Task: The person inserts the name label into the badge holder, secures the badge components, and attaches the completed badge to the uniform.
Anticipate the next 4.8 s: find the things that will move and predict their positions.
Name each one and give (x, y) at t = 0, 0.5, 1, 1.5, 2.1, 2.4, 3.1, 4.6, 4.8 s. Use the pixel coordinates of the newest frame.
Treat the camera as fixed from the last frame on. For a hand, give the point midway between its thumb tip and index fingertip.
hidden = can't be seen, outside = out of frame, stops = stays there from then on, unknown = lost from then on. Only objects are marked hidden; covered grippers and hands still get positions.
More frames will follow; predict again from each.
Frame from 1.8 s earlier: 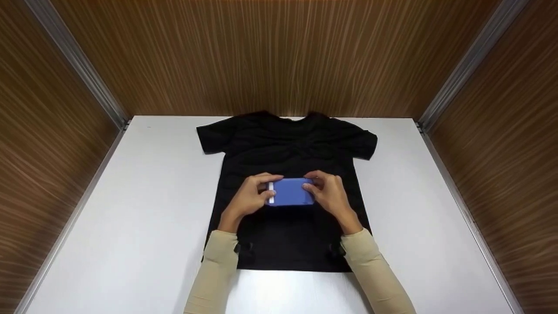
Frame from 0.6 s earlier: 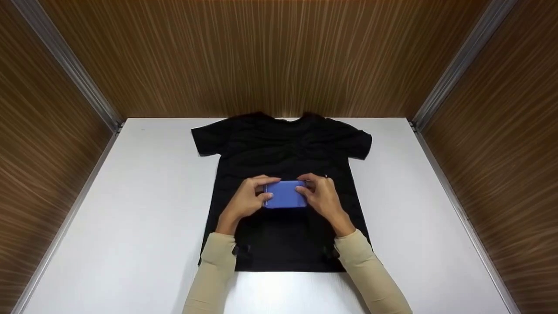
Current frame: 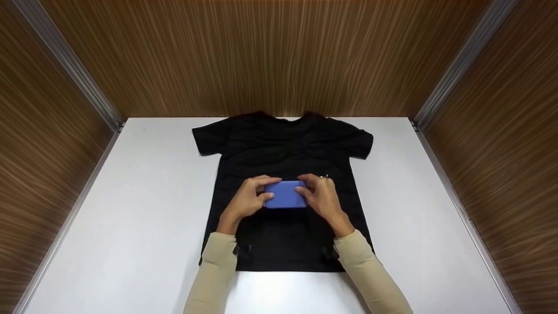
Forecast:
metal badge clip with clear strap: (324, 176) hidden hidden hidden hidden hidden (313, 180) stops
right hand: (301, 181) (303, 183) (304, 184) (302, 184) (301, 183) (301, 182) (317, 176) (324, 180) (323, 182)

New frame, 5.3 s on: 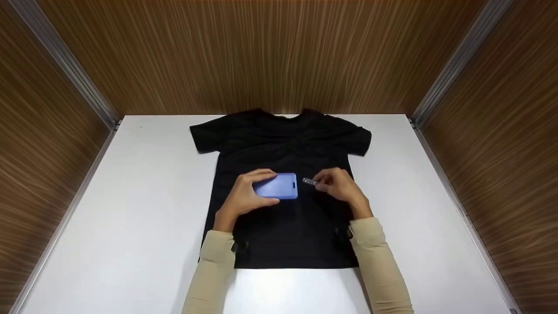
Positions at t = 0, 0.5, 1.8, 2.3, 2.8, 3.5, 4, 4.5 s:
blue badge holder with name label: (276, 186) (276, 186) (276, 184) (276, 183) (274, 182) (278, 184) (281, 186) (291, 192)
metal badge clip with clear strap: (310, 181) (309, 182) (305, 183) (304, 183) (303, 181) (300, 181) (298, 182) (296, 185)
right hand: (321, 183) (318, 182) (311, 182) (310, 180) (309, 179) (308, 179) stops

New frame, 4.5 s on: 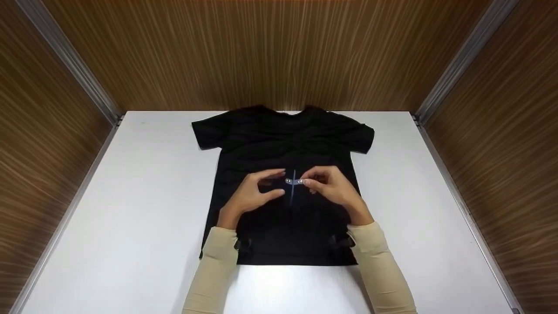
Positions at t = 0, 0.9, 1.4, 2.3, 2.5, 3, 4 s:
blue badge holder with name label: (292, 188) (290, 196) (289, 197) (289, 200) stops

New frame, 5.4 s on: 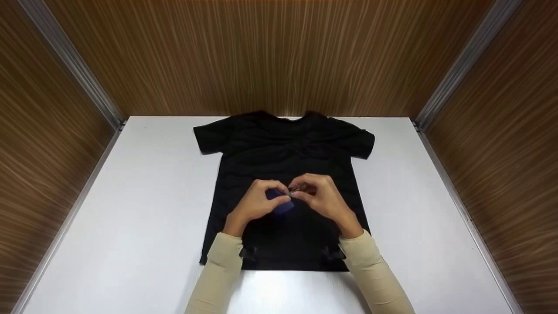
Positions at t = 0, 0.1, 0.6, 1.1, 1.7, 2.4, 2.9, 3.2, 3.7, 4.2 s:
blue badge holder with name label: (281, 203) (281, 204) (280, 205) (277, 209) (277, 207) (272, 210) (271, 212) (272, 212) (277, 207) (284, 206)

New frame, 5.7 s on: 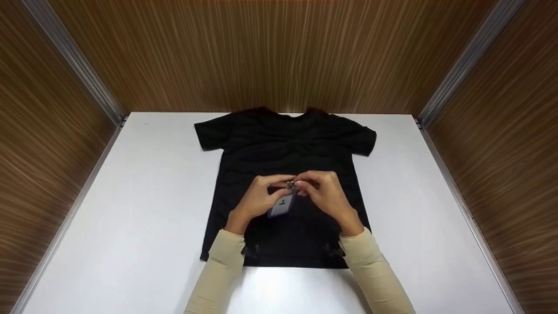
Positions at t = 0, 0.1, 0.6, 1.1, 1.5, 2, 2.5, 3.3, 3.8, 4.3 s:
blue badge holder with name label: (282, 204) (283, 205) (289, 213) (293, 213) (293, 213) (296, 212) (292, 214) (287, 219) (298, 217) (295, 215)

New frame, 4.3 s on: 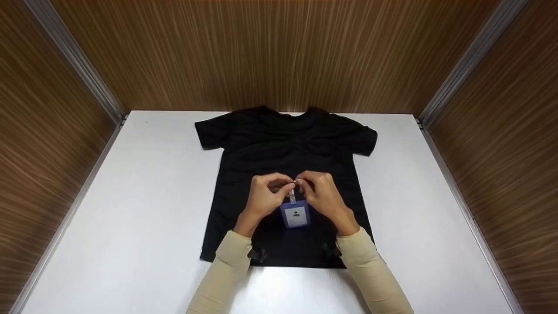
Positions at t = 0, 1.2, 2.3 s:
blue badge holder with name label: (296, 215) (288, 214) (277, 190)
metal badge clip with clear strap: (293, 189) (291, 186) (279, 161)
left hand: (297, 182) (296, 176) (282, 151)
right hand: (302, 180) (303, 179) (330, 147)

